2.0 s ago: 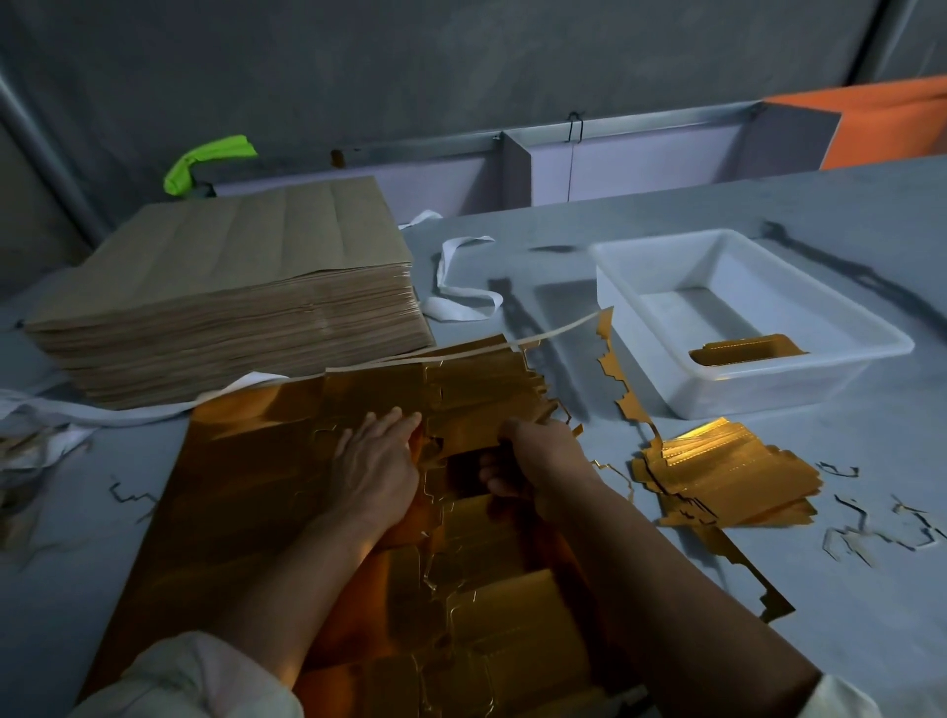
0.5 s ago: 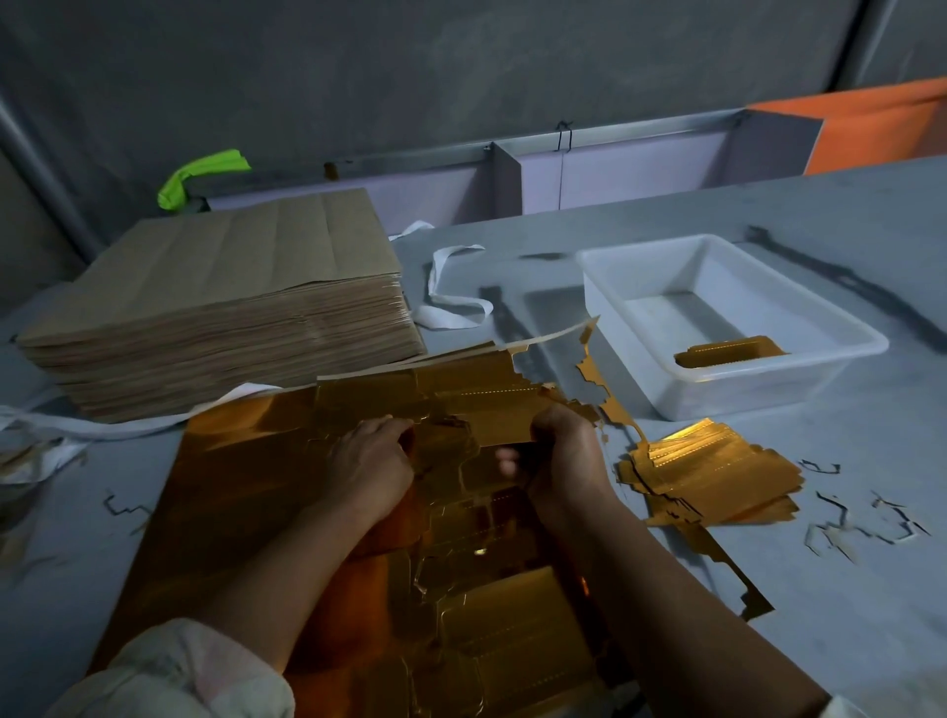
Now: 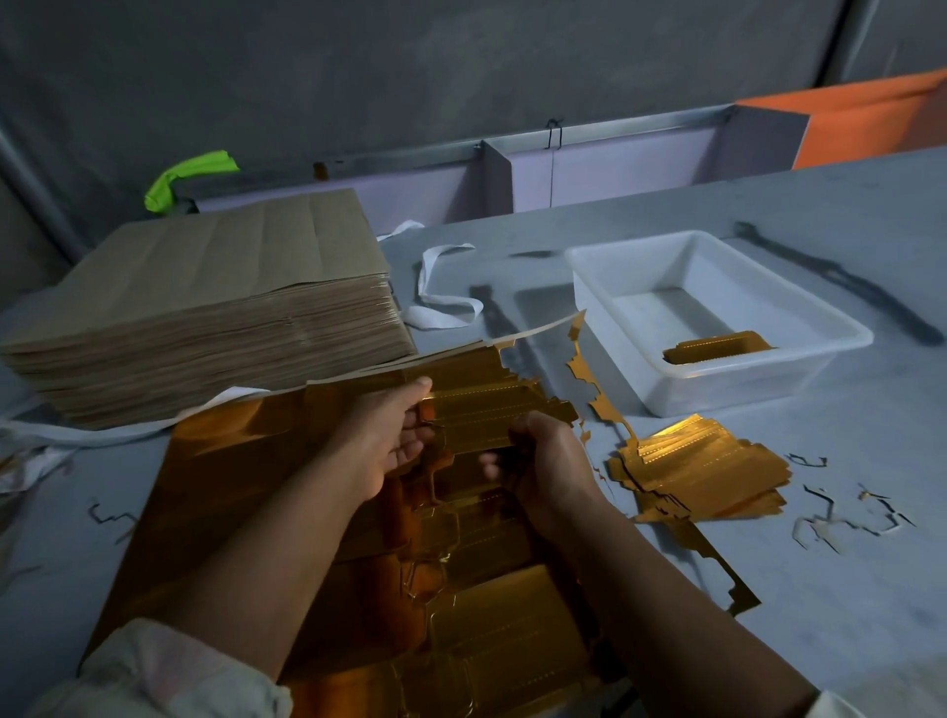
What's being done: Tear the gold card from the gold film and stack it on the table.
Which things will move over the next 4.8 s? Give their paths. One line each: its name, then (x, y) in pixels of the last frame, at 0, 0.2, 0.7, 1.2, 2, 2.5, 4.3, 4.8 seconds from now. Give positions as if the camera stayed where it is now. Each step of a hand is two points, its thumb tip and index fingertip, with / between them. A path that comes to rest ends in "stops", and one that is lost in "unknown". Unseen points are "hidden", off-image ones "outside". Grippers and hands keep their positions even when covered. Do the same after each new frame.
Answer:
gold card: (491, 415) (489, 418) (492, 421) (492, 416) (441, 395) (481, 380) (714, 480) (714, 480)
left hand: (425, 383)/(428, 399) (421, 390)/(424, 399) (391, 397)/(403, 406) (445, 398)/(440, 406) (371, 405)/(371, 402) (420, 383)/(423, 375) (573, 396)/(573, 386) (439, 416)/(445, 361)
right hand: (505, 426)/(497, 427) (504, 428)/(496, 429) (510, 432)/(499, 429) (507, 426)/(499, 427) (558, 390)/(510, 421) (474, 449)/(461, 460) unknown

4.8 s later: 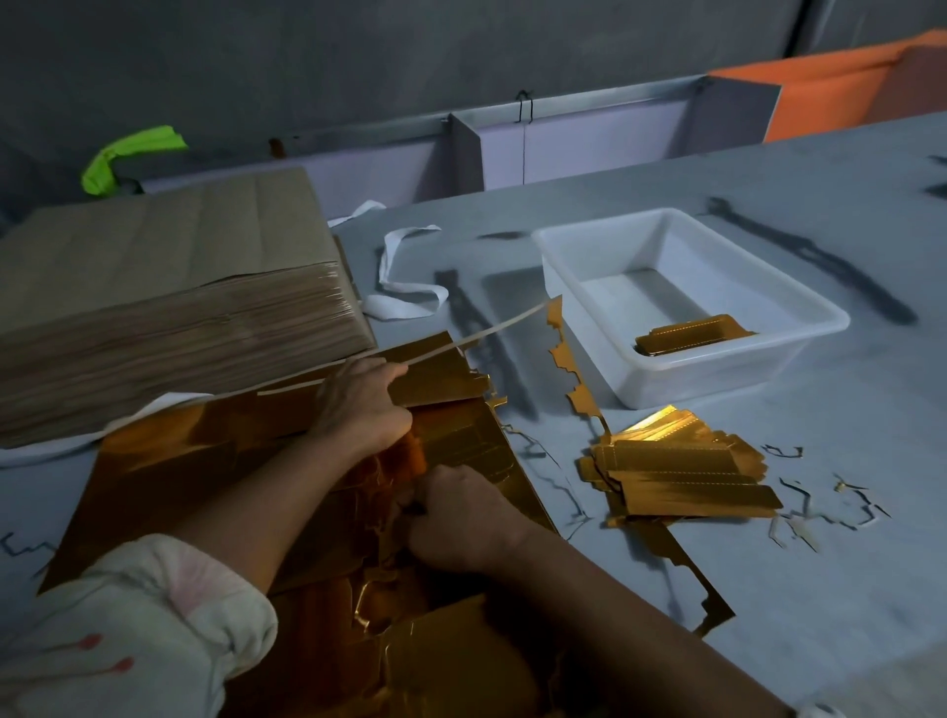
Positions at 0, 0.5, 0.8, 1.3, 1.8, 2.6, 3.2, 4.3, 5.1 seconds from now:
gold card: (436, 382) (443, 396) (445, 403) (443, 401) (448, 405) (451, 411) (443, 411) (404, 414) (441, 403)
left hand: (401, 416)/(406, 356) (405, 381)/(413, 362) (415, 419)/(425, 383) (401, 435)/(386, 374) (406, 432)/(394, 378) (408, 428)/(385, 386) (422, 434)/(378, 388) (347, 402)/(344, 405) (418, 403)/(425, 399)
right hand: (391, 517)/(378, 522) (414, 397)/(406, 422) (452, 393)/(435, 409) (450, 402)/(444, 415) (459, 412)/(445, 424) (468, 406)/(442, 421) (472, 406)/(448, 413) (489, 405)/(476, 410) (483, 335)/(470, 392)

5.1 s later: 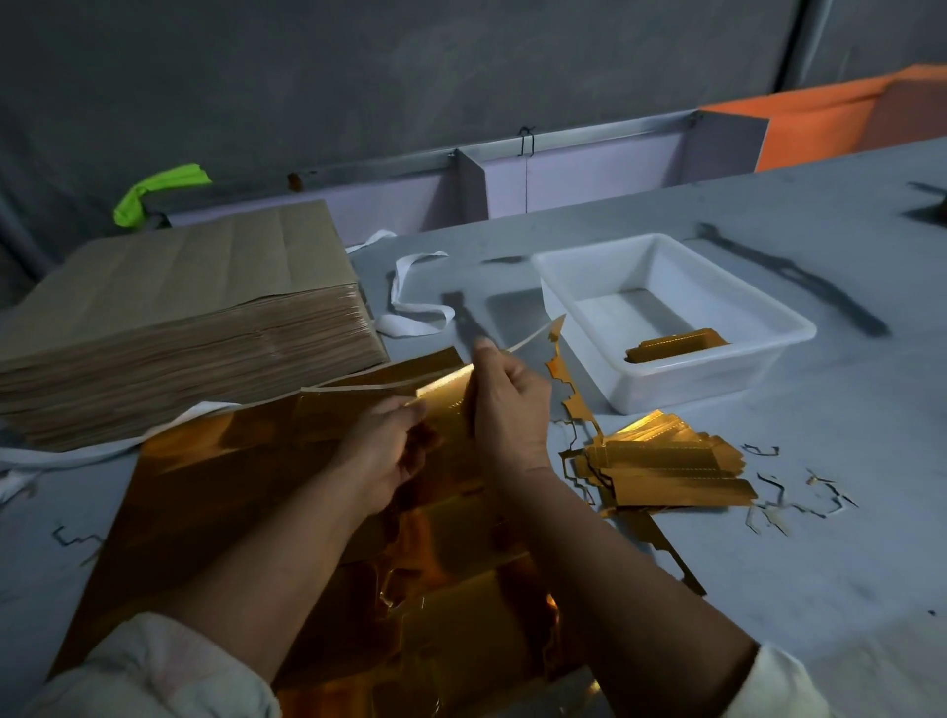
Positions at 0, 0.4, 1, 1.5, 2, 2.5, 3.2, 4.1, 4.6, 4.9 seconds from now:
gold die-cut sheet with border strip: (392, 555) (455, 582) (422, 557) (385, 561) (390, 571) (386, 572) (398, 569) stops
gold card: (447, 403) (631, 459) (671, 469) stops
gold card: (343, 416) (343, 416) (343, 416) (349, 415) (359, 405) (347, 393) (364, 393) (385, 389) (378, 387) (370, 384)
left hand: (427, 406)/(432, 402) (519, 436)/(507, 417) (484, 409)/(497, 417) (317, 421)/(284, 407) (317, 401)/(314, 408) (305, 382)/(317, 395) (314, 387)/(328, 409) (355, 365)/(343, 371) (360, 359)/(358, 368) (337, 350)/(340, 358)
right hand: (482, 341)/(471, 390) (482, 310)/(471, 361) (474, 324)/(468, 376) (418, 449)/(416, 452) (416, 442)/(415, 452) (411, 378)/(419, 403) (428, 403)/(428, 418) (448, 403)/(443, 413) stops

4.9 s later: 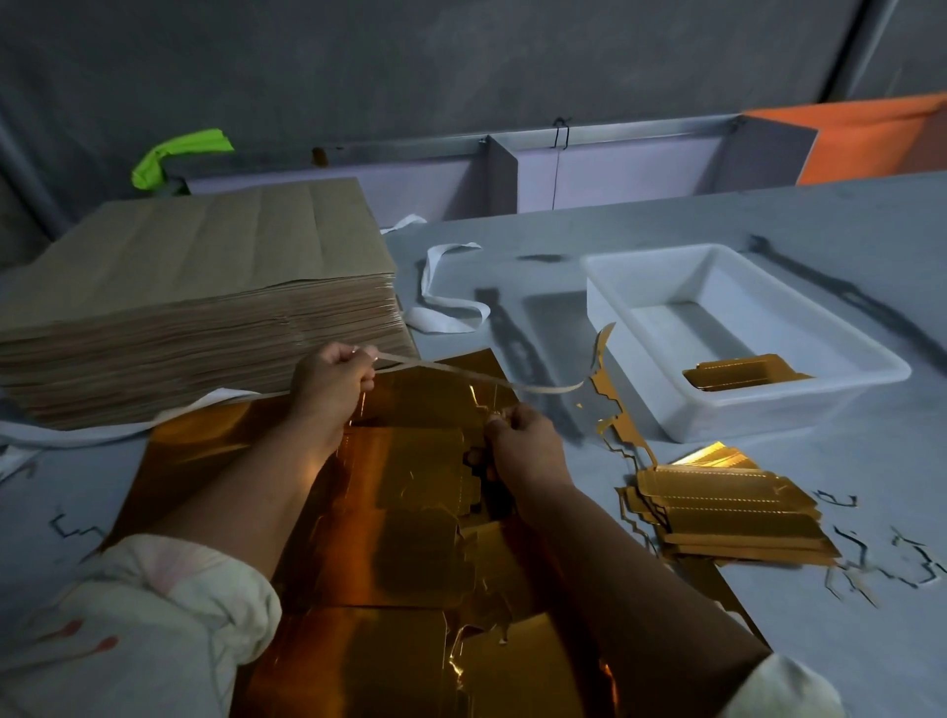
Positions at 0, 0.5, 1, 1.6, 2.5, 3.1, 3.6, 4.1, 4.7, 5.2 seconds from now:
gold die-cut sheet with border strip: (426, 589) (421, 591) (408, 592) (401, 579) (408, 583) (408, 586) (403, 584) (402, 582) (399, 585) (400, 577)
gold card: (429, 401) (390, 391) (390, 391) (390, 391) hidden hidden hidden hidden hidden hidden
gold card: (405, 468) (405, 468) (405, 468) (398, 435) (410, 442) (410, 442) (434, 414) (449, 391) (447, 419) (451, 411)
gold card: (394, 558) (394, 558) (394, 558) (394, 558) (394, 558) (394, 558) (394, 558) (394, 558) (394, 558) (378, 529)
left hand: (373, 346)/(375, 355) (333, 333)/(343, 338) (314, 319)/(324, 325) (315, 311)/(335, 340) (332, 408)/(342, 424) (334, 410)/(345, 422) (319, 410)/(334, 421) (323, 407)/(338, 419) (322, 407)/(338, 421) (327, 401)/(346, 423)
right hand: (494, 413)/(487, 424) (492, 405)/(492, 404) (504, 397)/(514, 380) (457, 435)/(451, 451) (460, 433)/(454, 446) (461, 435)/(457, 450) (480, 422)/(475, 439) (495, 385)/(484, 398) (478, 384)/(479, 409) (426, 472)/(432, 483)

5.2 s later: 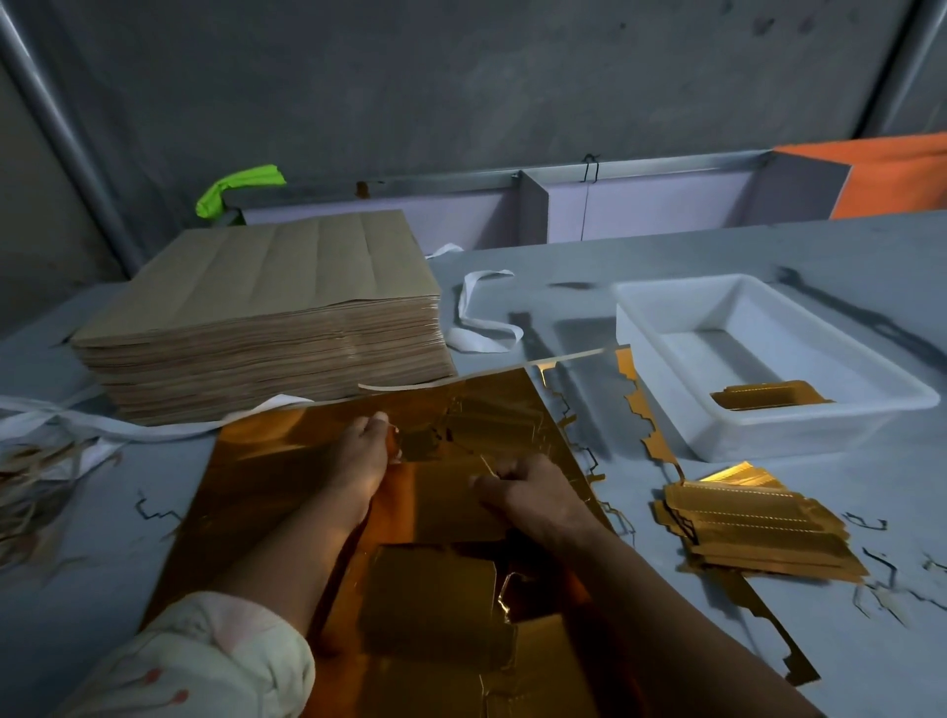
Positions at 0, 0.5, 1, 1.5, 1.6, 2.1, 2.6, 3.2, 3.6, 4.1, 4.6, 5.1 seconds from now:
gold die-cut sheet with border strip: (441, 570) (429, 591) (427, 600) (431, 598) (429, 597) (428, 607) (422, 606) (421, 608) (431, 604) (431, 604) (431, 604) (421, 621)
gold card: (444, 500) (447, 479) (448, 483) (446, 479) (446, 480) (458, 463) (452, 473) (452, 461) (453, 417) (491, 427) (478, 433) (511, 427)
left hand: (377, 409)/(392, 430) (389, 426)/(397, 442) (389, 429)/(395, 450) (381, 430)/(390, 444) (378, 429)/(388, 445) (390, 427)/(398, 446) (403, 449)/(407, 468) (387, 441)/(396, 455) (388, 397)/(396, 400) (448, 400)/(447, 405) (387, 399)/(384, 407) (391, 448)/(374, 487)
right hand: (467, 474)/(472, 486) (481, 456)/(481, 476) (486, 462)/(495, 490) (496, 459)/(491, 479) (495, 458)/(495, 481) (502, 444)/(502, 471) (486, 456)/(497, 477) (527, 436)/(521, 468) (525, 436)/(514, 466) (523, 437)/(508, 459) (496, 443)/(505, 476) (511, 443)/(510, 476)

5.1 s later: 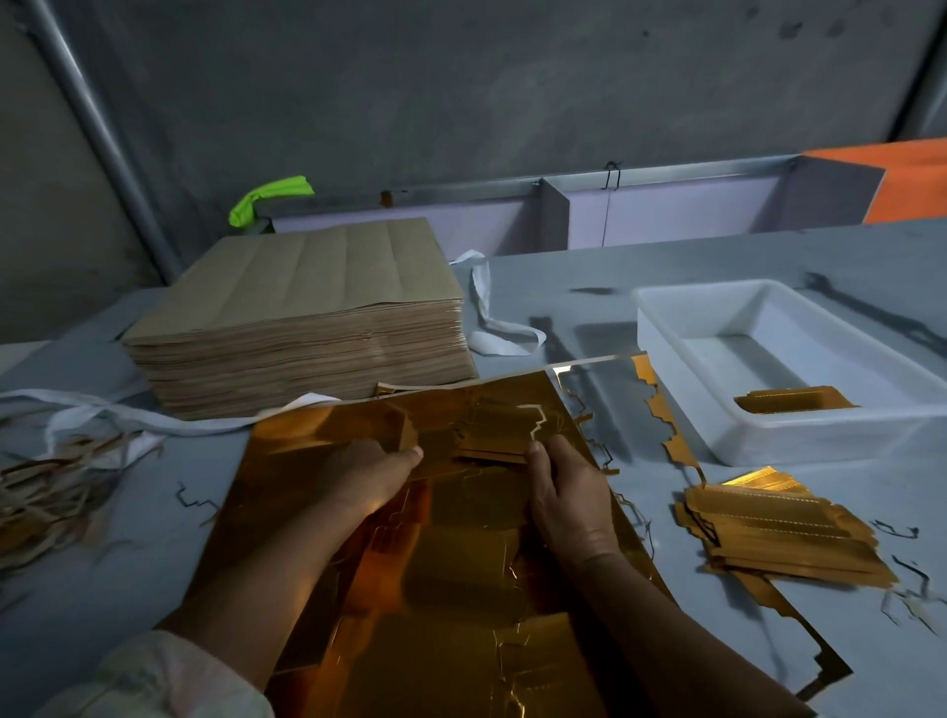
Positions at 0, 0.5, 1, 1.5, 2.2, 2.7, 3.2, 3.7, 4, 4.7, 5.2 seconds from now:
gold die-cut sheet with border strip: (444, 610) (440, 586) (433, 581) (450, 567) (452, 558) stops
gold card: (450, 573) (450, 573) (437, 495) (457, 465) (460, 454) (462, 455) (453, 446) stops
left hand: (415, 444)/(399, 481) (395, 402)/(398, 408) (377, 367)/(376, 373) (409, 395)/(419, 425) (396, 430)/(409, 455) (396, 429)/(409, 452) (387, 430)/(401, 449) (389, 430)/(402, 450) (391, 430)/(403, 451) (397, 432)/(408, 451) (400, 430)/(403, 448)
right hand: (532, 441)/(532, 472) (531, 442)/(534, 427) (498, 470)/(500, 497) (509, 463)/(520, 497) (524, 450)/(529, 479) (529, 457)/(530, 482) (547, 454)/(542, 460) (518, 451)/(522, 482) (527, 444)/(528, 480) (534, 444)/(532, 475) (537, 444)/(533, 476)

